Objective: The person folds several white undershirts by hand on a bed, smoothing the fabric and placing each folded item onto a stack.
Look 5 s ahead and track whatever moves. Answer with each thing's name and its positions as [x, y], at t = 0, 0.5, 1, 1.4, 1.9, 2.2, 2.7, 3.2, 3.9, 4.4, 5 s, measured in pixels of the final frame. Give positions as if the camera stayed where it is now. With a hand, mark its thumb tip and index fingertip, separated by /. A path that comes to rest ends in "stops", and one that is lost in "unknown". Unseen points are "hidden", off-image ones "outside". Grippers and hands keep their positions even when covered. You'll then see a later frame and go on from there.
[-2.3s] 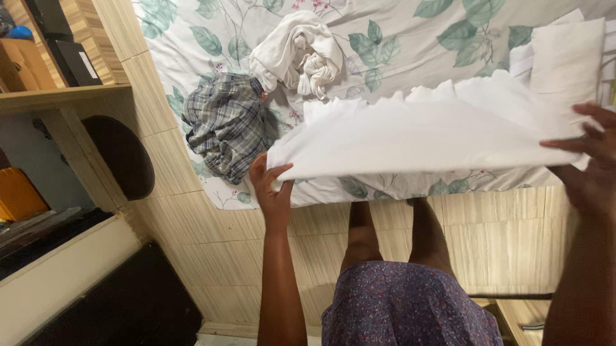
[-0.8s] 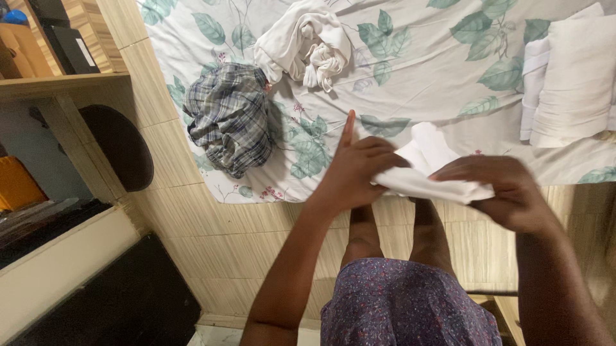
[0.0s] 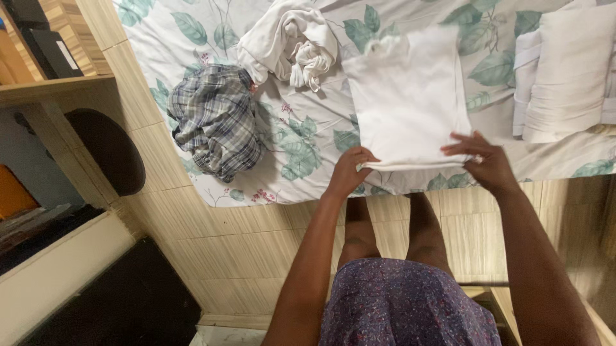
white undershirt: [409, 101] [414, 116] [420, 96] [422, 93] [422, 96] [424, 90] [430, 94] [483, 112] outside outside [563, 56]
left hand: [372, 168]/[379, 159] [370, 149]/[368, 140] [371, 87]/[362, 87] [373, 123]/[356, 113] [372, 137]/[374, 109] [401, 123]/[389, 100] [396, 110]/[359, 93] [407, 119]/[400, 107] [558, 86]/[594, 51] [555, 62]/[571, 32] [550, 74]/[565, 44]
right hand: [456, 162]/[447, 153] [456, 145]/[456, 133] [457, 82]/[468, 66] [464, 78]/[472, 69] [462, 71]/[471, 58] [429, 102]/[424, 77] [437, 98]/[484, 66] [479, 131]/[484, 113] [583, 126]/[585, 144] [570, 70]/[577, 43] [547, 84]/[569, 61]

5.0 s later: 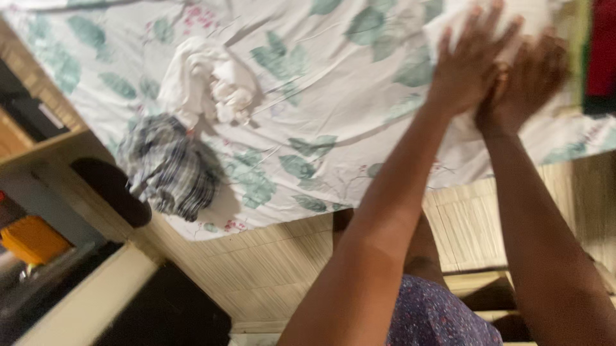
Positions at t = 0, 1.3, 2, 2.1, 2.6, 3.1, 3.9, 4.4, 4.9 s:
white undershirt: [496, 53] [497, 116] stops
white undershirt: [207, 85] [206, 173] [340, 321] [357, 342] outside outside outside outside outside
left hand: [498, 65]/[511, 29] [271, 212]/[271, 189] [335, 336]/[349, 306] outside/[372, 325] outside outside outside outside outside
right hand: [502, 73]/[526, 42] [299, 223]/[296, 227] [357, 258]/[341, 256] [347, 275]/[330, 258] outside/[353, 310] outside outside outside outside

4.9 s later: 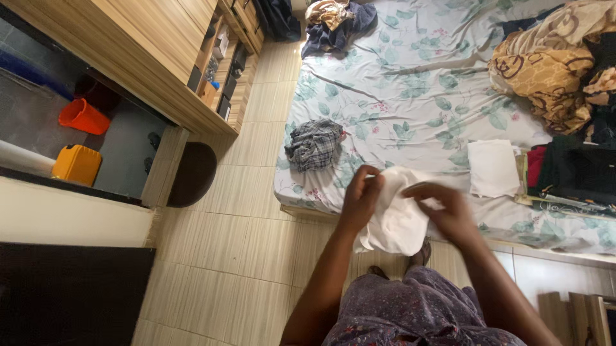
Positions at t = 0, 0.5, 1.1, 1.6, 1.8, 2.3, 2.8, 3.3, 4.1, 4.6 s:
white undershirt: [397, 213] [424, 215] [404, 181] [410, 202] [413, 213] [405, 232] [412, 179] [412, 169] [411, 198] [435, 173]
left hand: [381, 177]/[381, 179] [459, 263]/[462, 258] [415, 195]/[424, 194] [367, 184]/[380, 181] [364, 189]/[377, 184] [375, 220]/[387, 214] [359, 177]/[367, 166] [347, 172]/[344, 166] [349, 187]/[354, 172] [359, 167]/[361, 159]
right hand: [414, 202]/[408, 195] [379, 227]/[379, 229] [385, 211]/[384, 213] [406, 198]/[406, 201] [410, 200]/[410, 203] [421, 233]/[421, 239] [475, 163]/[467, 165] [478, 151]/[475, 147] [482, 185]/[477, 158] [509, 152]/[506, 145]

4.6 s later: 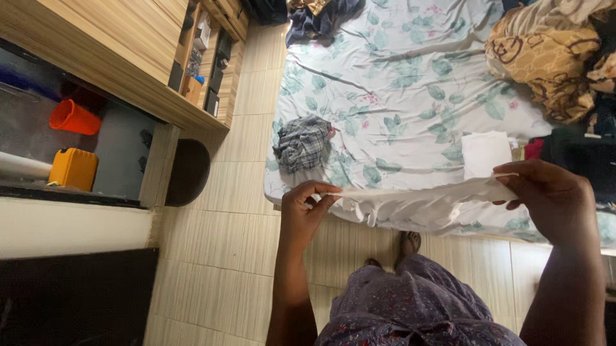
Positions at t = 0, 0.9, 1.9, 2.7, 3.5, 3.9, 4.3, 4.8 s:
white undershirt: [419, 204] [406, 127] [393, 141] [401, 160] [414, 177] [426, 185] [415, 154] [406, 152]
left hand: [336, 197]/[337, 189] [335, 111]/[336, 105] [367, 185]/[368, 186] [378, 193]/[373, 185] [339, 177]/[344, 175] [359, 188]/[364, 184] [347, 160]/[337, 149] [342, 140]/[332, 120]
right hand: [502, 179]/[499, 170] [478, 98]/[478, 90] [428, 185]/[427, 186] [417, 200]/[428, 190] [473, 184]/[475, 180] [462, 177]/[462, 157] [494, 149]/[505, 129] [480, 163]/[484, 152]

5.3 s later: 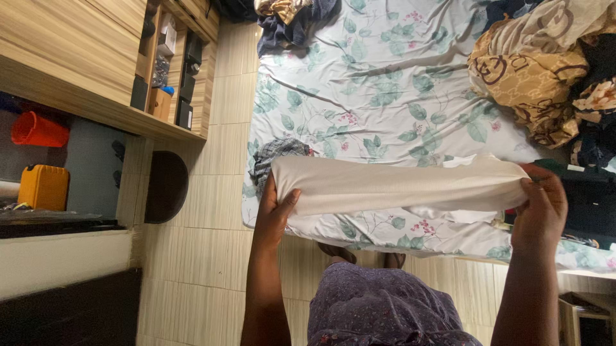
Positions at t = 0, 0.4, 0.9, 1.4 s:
white undershirt: [399, 185] [404, 188] [411, 189] [413, 186]
left hand: [298, 191]/[283, 163] [288, 189]/[284, 173] [288, 189]/[285, 178] [286, 195]/[280, 180]
right hand: [526, 184]/[525, 172] [522, 175]/[526, 160] [538, 181]/[542, 176] [528, 191]/[538, 171]

